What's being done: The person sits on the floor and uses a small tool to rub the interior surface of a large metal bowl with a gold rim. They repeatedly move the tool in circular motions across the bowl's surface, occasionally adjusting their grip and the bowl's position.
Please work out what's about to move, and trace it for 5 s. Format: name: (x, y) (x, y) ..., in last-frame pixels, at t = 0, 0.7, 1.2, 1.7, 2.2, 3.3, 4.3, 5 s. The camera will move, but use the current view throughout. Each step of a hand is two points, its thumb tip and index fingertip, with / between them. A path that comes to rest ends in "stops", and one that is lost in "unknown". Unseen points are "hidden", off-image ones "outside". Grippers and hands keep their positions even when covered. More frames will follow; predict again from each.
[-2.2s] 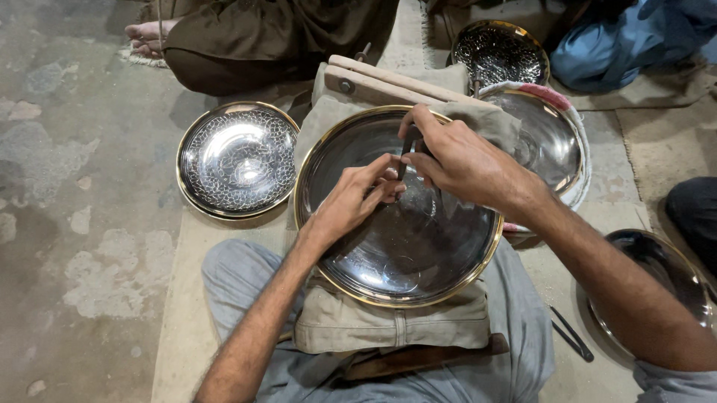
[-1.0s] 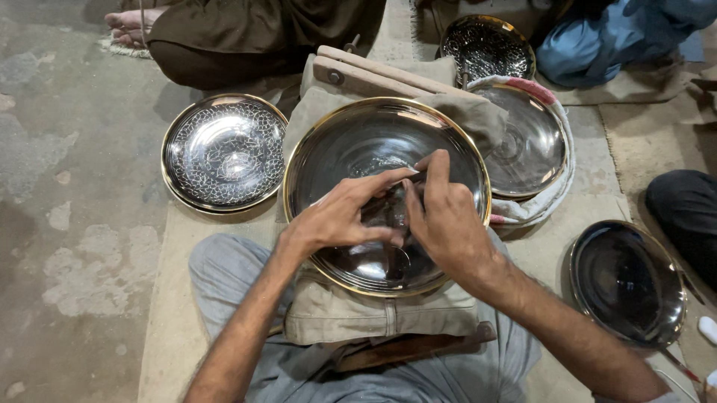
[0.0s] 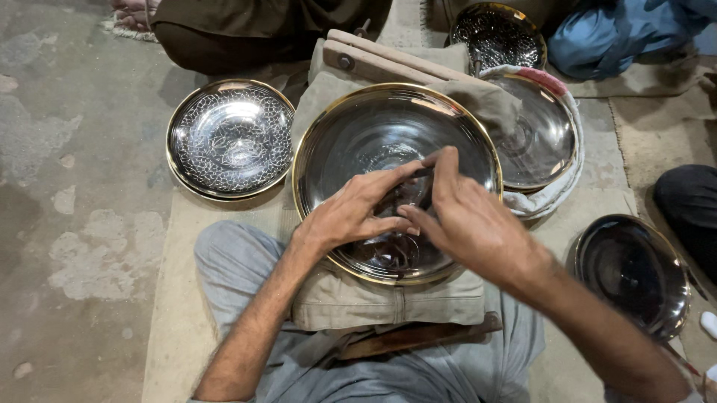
small dark metal divider tool: (423, 193) (422, 203) (421, 203) (418, 205) (417, 206) (417, 207) (408, 207) (401, 218)
left hand: (415, 232)/(420, 160) (415, 235)/(414, 165) (417, 230)/(414, 166) (391, 235)/(405, 210) (388, 241)/(407, 210) (392, 241)/(407, 212) (349, 223)/(351, 199) (318, 219)/(292, 187)
right hand: (409, 205)/(432, 169) (417, 227)/(406, 201) (421, 222)/(414, 192) (423, 223)/(414, 192) (423, 223)/(417, 192) (422, 223)/(418, 195) (430, 217)/(409, 215) (416, 229)/(398, 224)

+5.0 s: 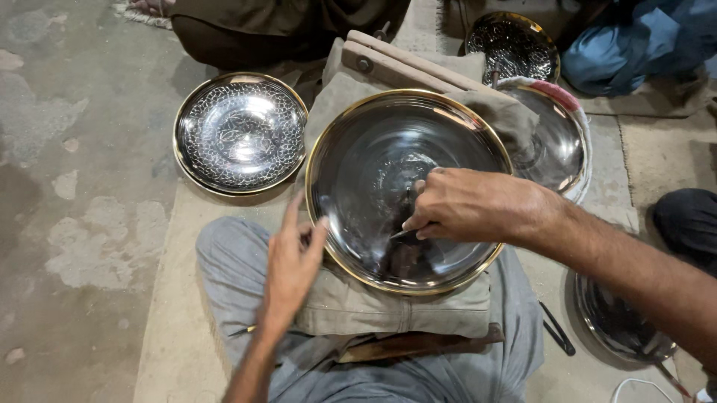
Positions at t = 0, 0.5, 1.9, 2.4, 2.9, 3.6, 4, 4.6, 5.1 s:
left hand: (324, 219)/(300, 186) (328, 228)/(316, 212) (330, 220)/(309, 173) (326, 209)/(304, 171) (327, 192)/(304, 149) (317, 184)/(303, 164) (323, 179)/(302, 146) (322, 213)/(303, 183) (325, 230)/(305, 188)
right hand: (423, 236)/(404, 230) (417, 234)/(402, 230) (415, 238)/(399, 227) (414, 240)/(398, 227) stops

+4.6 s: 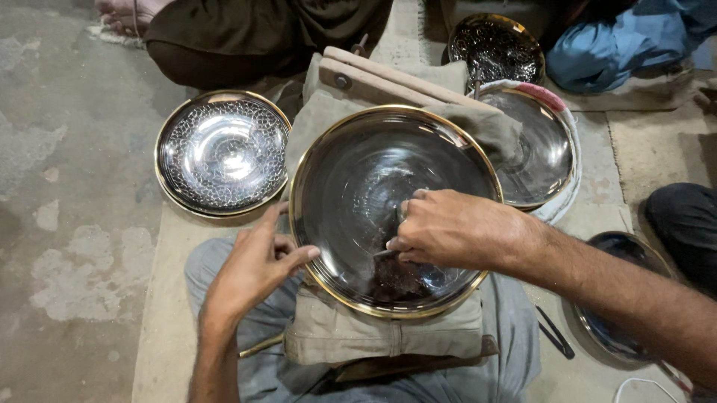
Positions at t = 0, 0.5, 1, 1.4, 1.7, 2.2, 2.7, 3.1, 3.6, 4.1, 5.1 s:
small dark metal divider tool: (393, 243) (392, 243) (391, 242) (381, 234) (384, 188) (406, 182) (411, 176) (411, 172) (413, 171) (407, 181) (409, 174)
left hand: (310, 232)/(290, 201) (315, 249)/(293, 206) (306, 241)/(293, 214) (300, 225)/(285, 199) (294, 218)/(280, 192) (344, 183)/(346, 168) (396, 200)/(403, 185) (396, 197)/(402, 183) (395, 196)/(407, 177) (396, 201)/(402, 186) (396, 197)/(401, 182)
right hand: (406, 263)/(390, 250) (404, 260)/(395, 251) (403, 263)/(391, 250) (382, 244)/(389, 238) (379, 184)/(408, 186) (396, 200)/(403, 187) (426, 218)/(400, 185) (429, 206)/(401, 179) (430, 206)/(403, 178) (436, 196)/(401, 185) (439, 185)/(405, 178)

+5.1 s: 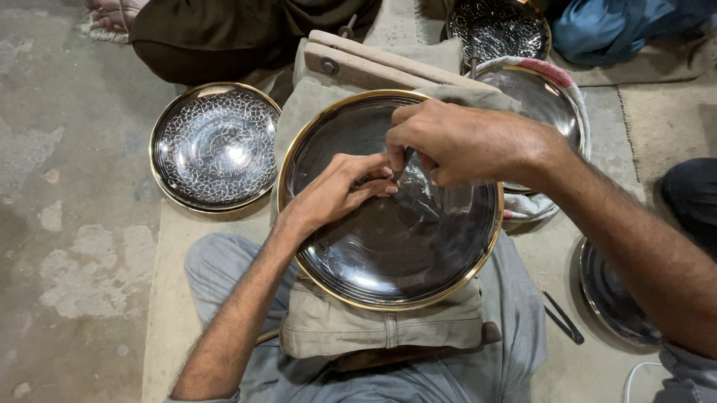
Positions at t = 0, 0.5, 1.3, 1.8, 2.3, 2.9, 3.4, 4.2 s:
small dark metal divider tool: (404, 161) (407, 158) (403, 169) hidden hidden (377, 220) (361, 225) (362, 230)
left hand: (393, 186)/(398, 169) (394, 187)/(399, 171) (396, 193)/(398, 179) (382, 190)/(386, 180) (372, 189)/(379, 175) (348, 192)/(359, 172) (311, 243)/(292, 214) (305, 237)/(296, 220)
right hand: (436, 171)/(400, 165) (437, 174)/(402, 163) (449, 174)/(410, 180) (343, 174)/(336, 131) (365, 177)/(381, 156) (386, 233)/(369, 228) (372, 223)/(381, 226) (380, 229)/(388, 239)

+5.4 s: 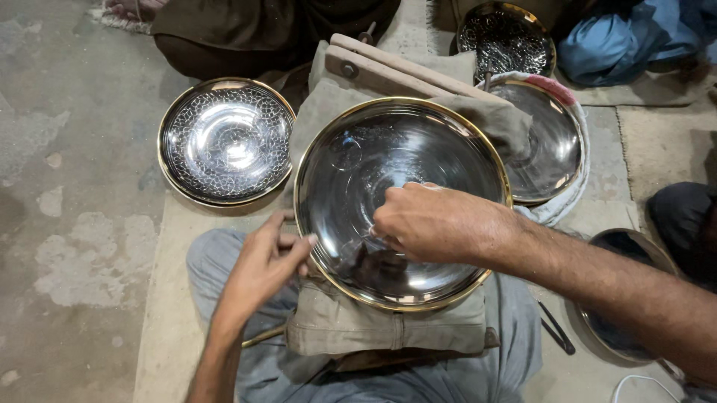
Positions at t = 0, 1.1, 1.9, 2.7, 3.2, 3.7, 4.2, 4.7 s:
left hand: (312, 240)/(302, 218) (306, 233)/(296, 207) (301, 204)/(293, 187) (295, 183)/(275, 157) (297, 167)/(286, 147) (299, 180)/(285, 153) (300, 195)/(286, 164) (311, 220)/(299, 187)
right hand: (390, 236)/(396, 241) (387, 236)/(386, 239) (391, 235)/(381, 239) (393, 235)/(384, 237) (395, 236)/(387, 239) (390, 240)/(396, 241) (395, 236)/(402, 241) (396, 239)/(407, 241)

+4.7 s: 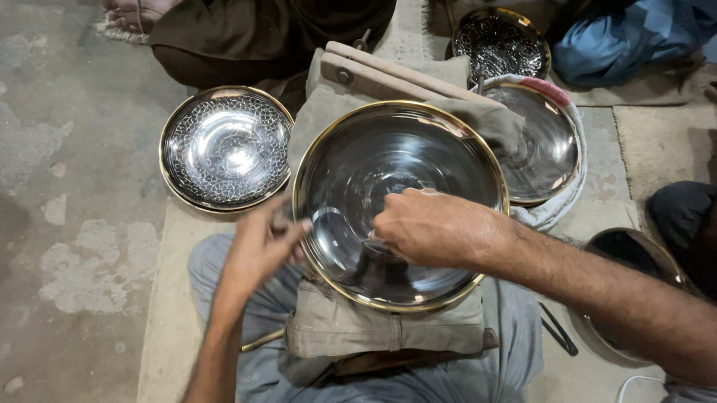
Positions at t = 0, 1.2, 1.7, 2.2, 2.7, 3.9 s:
small dark metal divider tool: (376, 237) (363, 195) (360, 190) (359, 187) (374, 172) (383, 161)
left hand: (311, 224)/(298, 191) (349, 208)/(354, 186) (352, 209)/(355, 187) (350, 205)/(353, 182) (354, 200)/(358, 176) (362, 202)/(361, 174)
right hand: (394, 242)/(405, 243) (344, 149)/(370, 192) (353, 141)/(374, 180) (356, 138)/(381, 177) (382, 184)/(379, 157) (367, 173)/(396, 145)

